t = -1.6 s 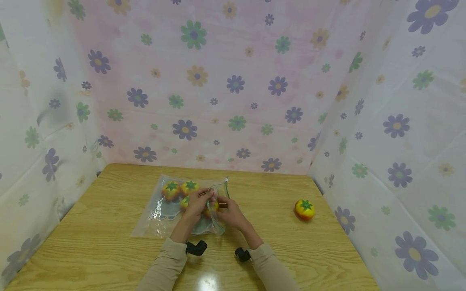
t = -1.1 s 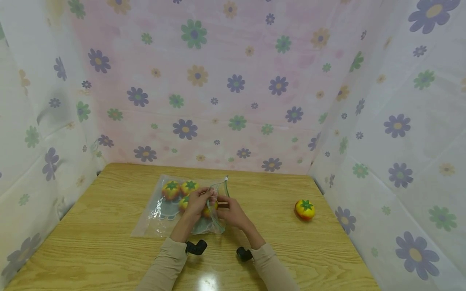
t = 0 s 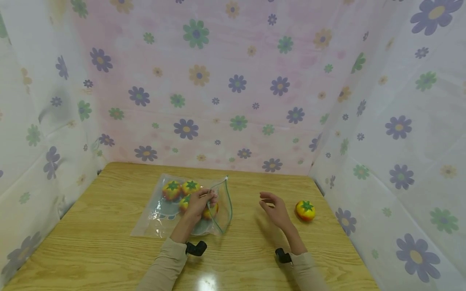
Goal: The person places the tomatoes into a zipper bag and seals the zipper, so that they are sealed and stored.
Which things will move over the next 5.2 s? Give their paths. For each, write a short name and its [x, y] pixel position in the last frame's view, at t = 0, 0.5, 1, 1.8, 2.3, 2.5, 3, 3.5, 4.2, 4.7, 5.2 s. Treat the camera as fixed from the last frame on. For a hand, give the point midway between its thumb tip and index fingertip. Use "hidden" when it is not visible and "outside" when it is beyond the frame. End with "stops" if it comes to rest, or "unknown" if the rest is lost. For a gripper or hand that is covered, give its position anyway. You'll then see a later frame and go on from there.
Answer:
yellow-red toy tomato: [305, 211] [305, 211] [305, 211] [305, 211] [303, 211] [304, 211] [303, 212] [303, 212] [293, 210] [279, 209] [265, 211]
right hand: [264, 199] [287, 195] [307, 198] [314, 209] [312, 210] [313, 211] [312, 211] [312, 211] [300, 210] [287, 209] [272, 211]

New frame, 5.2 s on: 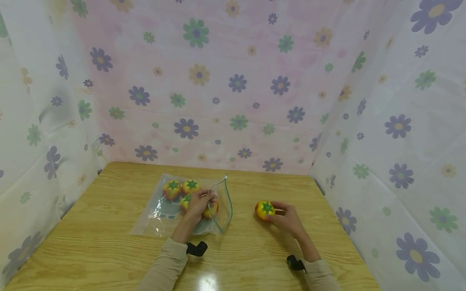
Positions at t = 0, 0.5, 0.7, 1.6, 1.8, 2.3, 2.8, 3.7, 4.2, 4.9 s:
yellow-red toy tomato: [265, 210] [253, 210] [249, 209] [232, 203] [228, 205] [227, 206] [228, 208] [225, 206] [223, 207] [220, 210]
right hand: [272, 210] [261, 210] [256, 209] [240, 203] [236, 204] [234, 205] [234, 207] [229, 206] [227, 207] [224, 209]

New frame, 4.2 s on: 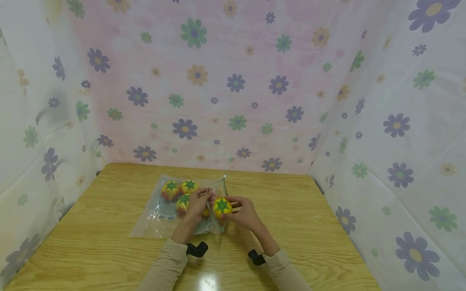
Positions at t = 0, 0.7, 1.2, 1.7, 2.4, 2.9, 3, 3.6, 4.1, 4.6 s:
yellow-red toy tomato: [222, 208] [219, 210] [217, 214] [215, 212] [211, 214] [208, 214] [207, 214] [206, 215] [203, 217] [203, 217]
right hand: [226, 208] [223, 210] [224, 214] [222, 212] [217, 210] [215, 209] [214, 209] [214, 210] [215, 211] [226, 201]

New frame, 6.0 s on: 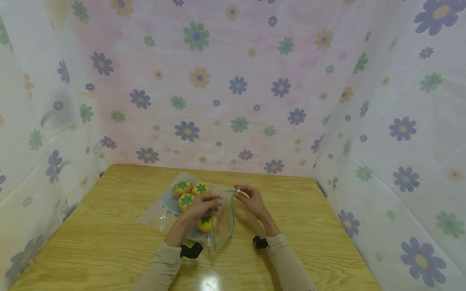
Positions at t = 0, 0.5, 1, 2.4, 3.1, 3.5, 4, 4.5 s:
clear zipper bag: [189, 207] [197, 212] [209, 209] [226, 186] [220, 182] stops
left hand: [226, 201] [225, 196] [220, 201] [200, 181] [193, 166] stops
right hand: [240, 193] [243, 189] [247, 182] [261, 169] [261, 163] [261, 166] [263, 166] [265, 166]

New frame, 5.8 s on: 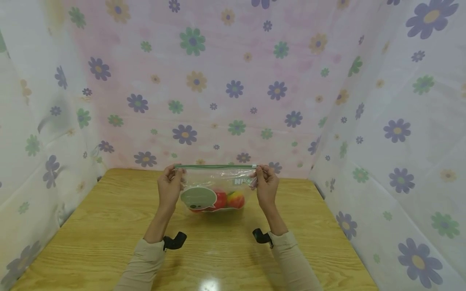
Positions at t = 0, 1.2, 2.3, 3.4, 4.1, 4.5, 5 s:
clear zipper bag: [216, 188] [214, 191] [208, 198] [208, 200] [210, 199] [211, 196] [212, 194]
left hand: [184, 167] [215, 161] [242, 170] [243, 171] [235, 172] [228, 171] [216, 170]
right hand: [261, 168] [255, 170] [249, 172] [246, 173] [247, 174] [248, 172] [253, 171]

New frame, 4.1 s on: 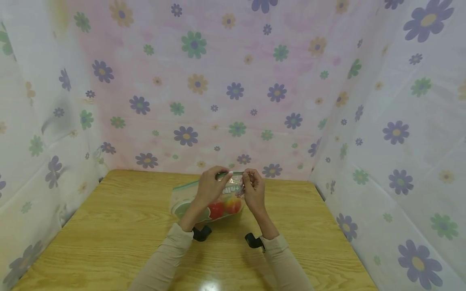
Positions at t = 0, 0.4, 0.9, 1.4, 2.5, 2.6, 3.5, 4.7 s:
clear zipper bag: [210, 200] [212, 196] [213, 194] [215, 194] [216, 195] [216, 195] [217, 192] [220, 192]
left hand: [236, 173] [228, 172] [216, 171] [207, 171] [196, 174] [196, 173] [191, 171] [188, 180]
right hand: [247, 174] [248, 173] [253, 172] [255, 173] [255, 174] [255, 174] [258, 172] [264, 168]

